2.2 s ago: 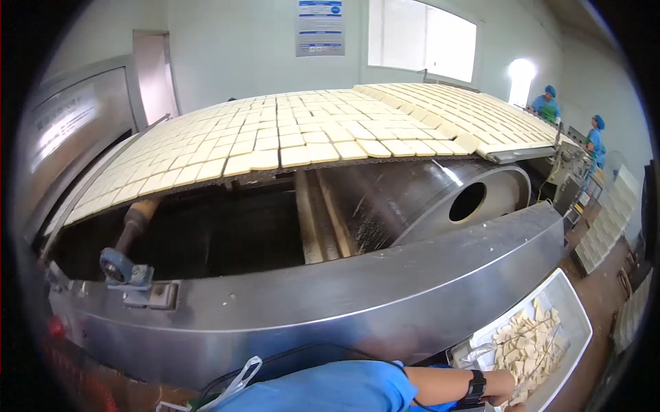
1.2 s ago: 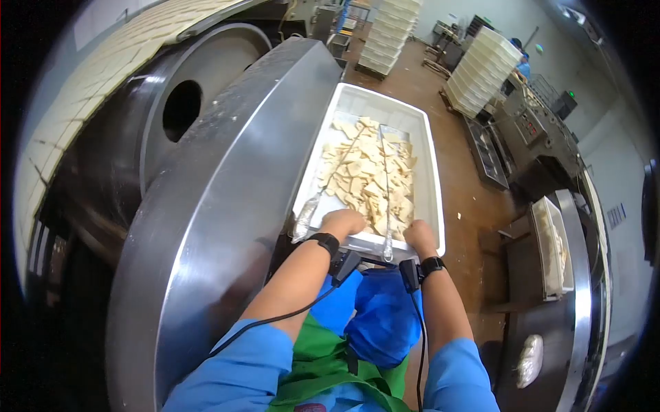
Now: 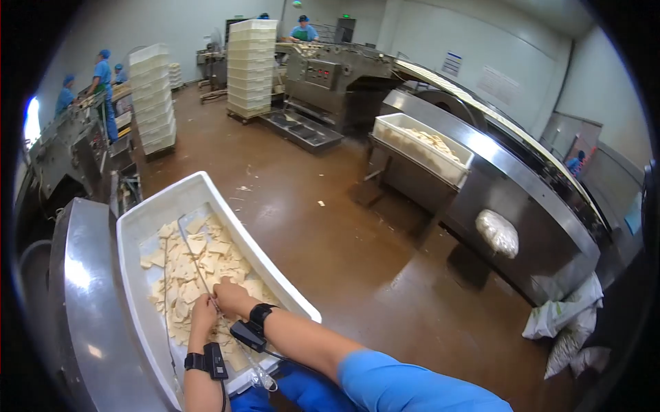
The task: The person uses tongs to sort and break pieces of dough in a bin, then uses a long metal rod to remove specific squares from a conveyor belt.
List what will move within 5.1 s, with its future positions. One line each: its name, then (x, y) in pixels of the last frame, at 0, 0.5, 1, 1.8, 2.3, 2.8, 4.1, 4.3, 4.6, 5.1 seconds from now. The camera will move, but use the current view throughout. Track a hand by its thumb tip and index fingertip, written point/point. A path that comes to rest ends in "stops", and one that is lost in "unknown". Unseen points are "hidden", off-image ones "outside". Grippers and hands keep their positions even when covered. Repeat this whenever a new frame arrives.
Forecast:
left hand: (210, 299)/(210, 299) (216, 304)/(214, 303) (219, 309)/(214, 305) (215, 306)/(214, 305) (212, 302)/(211, 301) stops

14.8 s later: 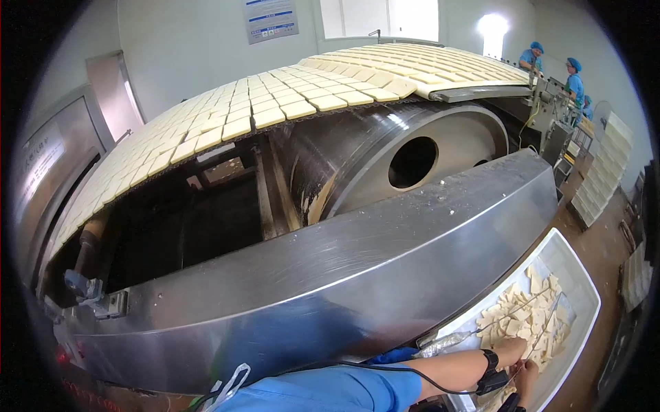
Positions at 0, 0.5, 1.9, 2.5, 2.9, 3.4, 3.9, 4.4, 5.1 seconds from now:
left hand: (521, 348)/(515, 355) (519, 357)/(517, 359) stops

